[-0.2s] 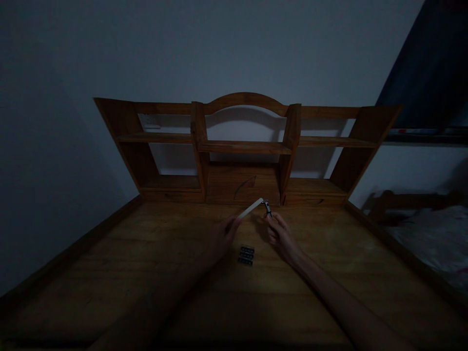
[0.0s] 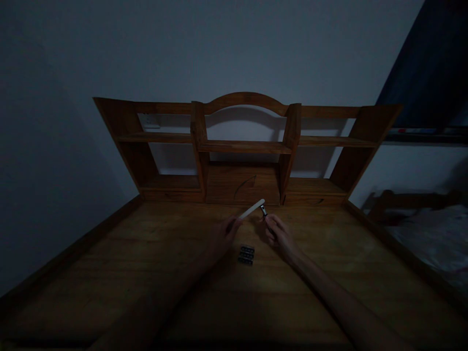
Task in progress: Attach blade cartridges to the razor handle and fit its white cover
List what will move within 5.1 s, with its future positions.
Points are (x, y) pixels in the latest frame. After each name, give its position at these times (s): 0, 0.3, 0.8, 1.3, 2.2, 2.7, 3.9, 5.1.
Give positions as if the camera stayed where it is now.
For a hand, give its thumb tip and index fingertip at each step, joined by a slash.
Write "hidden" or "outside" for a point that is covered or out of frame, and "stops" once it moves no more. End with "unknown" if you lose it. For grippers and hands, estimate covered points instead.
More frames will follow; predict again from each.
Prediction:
right hand: (269, 218)/(264, 223) (267, 220)/(262, 222) (268, 219)/(262, 222) (268, 218)/(264, 225) (271, 216)/(271, 229) stops

